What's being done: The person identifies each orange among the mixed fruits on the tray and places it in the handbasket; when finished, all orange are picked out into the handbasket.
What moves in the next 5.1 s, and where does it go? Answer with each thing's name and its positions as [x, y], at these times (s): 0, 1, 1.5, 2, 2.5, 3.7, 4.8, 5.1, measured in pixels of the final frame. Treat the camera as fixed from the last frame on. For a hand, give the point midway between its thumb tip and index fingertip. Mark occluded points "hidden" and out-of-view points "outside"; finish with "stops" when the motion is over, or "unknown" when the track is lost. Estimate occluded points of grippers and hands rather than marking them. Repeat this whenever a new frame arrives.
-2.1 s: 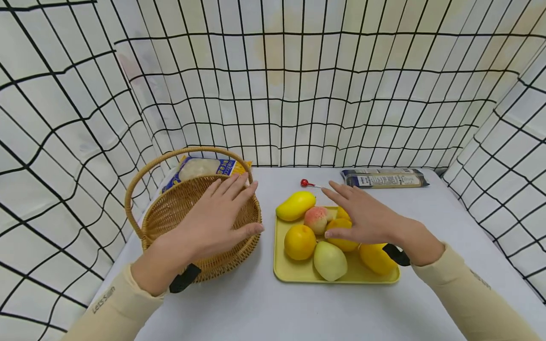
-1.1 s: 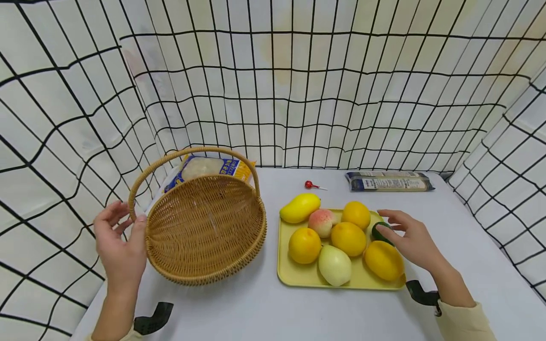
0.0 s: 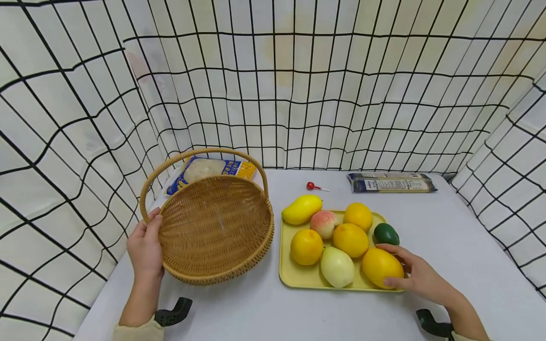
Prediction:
oval orange: [382, 268] [373, 231] [329, 213] [272, 229] [251, 237] [219, 252] [238, 246] [238, 246]
left hand: [152, 211] [155, 220] [150, 225] [152, 225] [155, 228] stops
right hand: [369, 259] [359, 223] [316, 207] [260, 224] [238, 234] [204, 248] [213, 241] [232, 240]

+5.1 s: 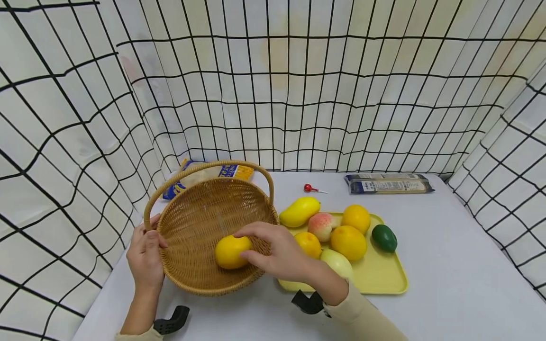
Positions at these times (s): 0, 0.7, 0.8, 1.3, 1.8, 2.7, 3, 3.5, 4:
right hand: [228, 245] [275, 226] [281, 222] [316, 203] [338, 195] [345, 207] stops

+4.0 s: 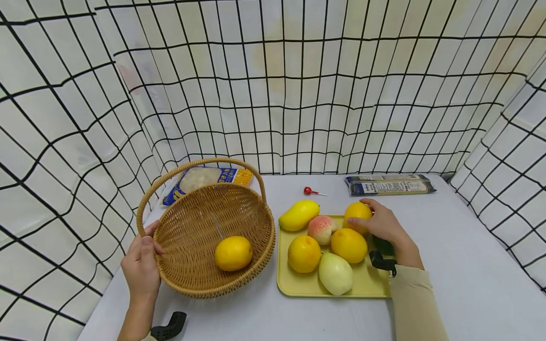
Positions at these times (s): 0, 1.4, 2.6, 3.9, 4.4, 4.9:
orange: [358, 217] [347, 188] [283, 213] [235, 255] [223, 263] [223, 270]
right hand: [344, 209] [336, 179] [273, 205] [219, 249] [205, 260] [206, 263]

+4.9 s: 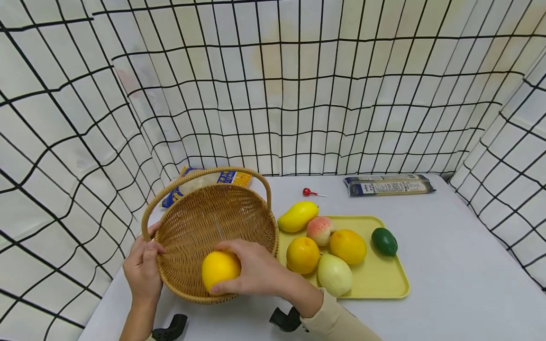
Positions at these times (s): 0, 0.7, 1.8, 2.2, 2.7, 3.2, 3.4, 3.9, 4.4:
orange: [221, 272] [228, 258] stops
right hand: [204, 264] [208, 259] [261, 216] [280, 212] [299, 219] [328, 218] [332, 227] [332, 237] [331, 241]

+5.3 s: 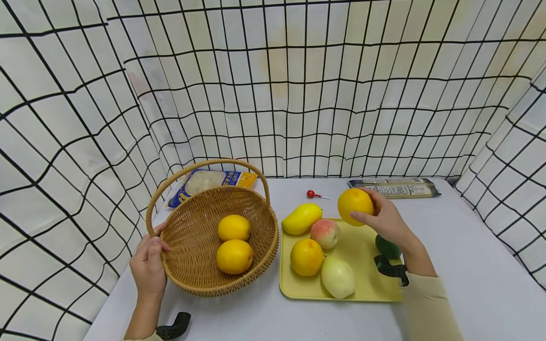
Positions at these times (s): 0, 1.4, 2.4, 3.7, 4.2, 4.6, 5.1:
orange: [356, 207] [273, 233] [215, 263] [204, 242] stops
right hand: [343, 200] [261, 224] [201, 256] [220, 255] [254, 246] [282, 240] [296, 239]

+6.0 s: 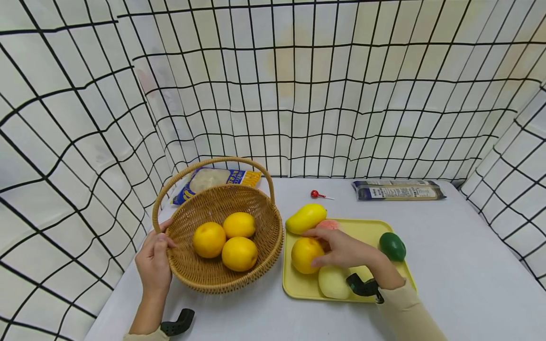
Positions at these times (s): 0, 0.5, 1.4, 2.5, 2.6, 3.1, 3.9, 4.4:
orange: [307, 255] [306, 255] [302, 250] [313, 229] [313, 229] [300, 239] [260, 239] [236, 248]
right hand: [295, 247] [294, 249] [291, 245] [304, 223] [304, 223] [293, 232] [251, 231] [229, 240]

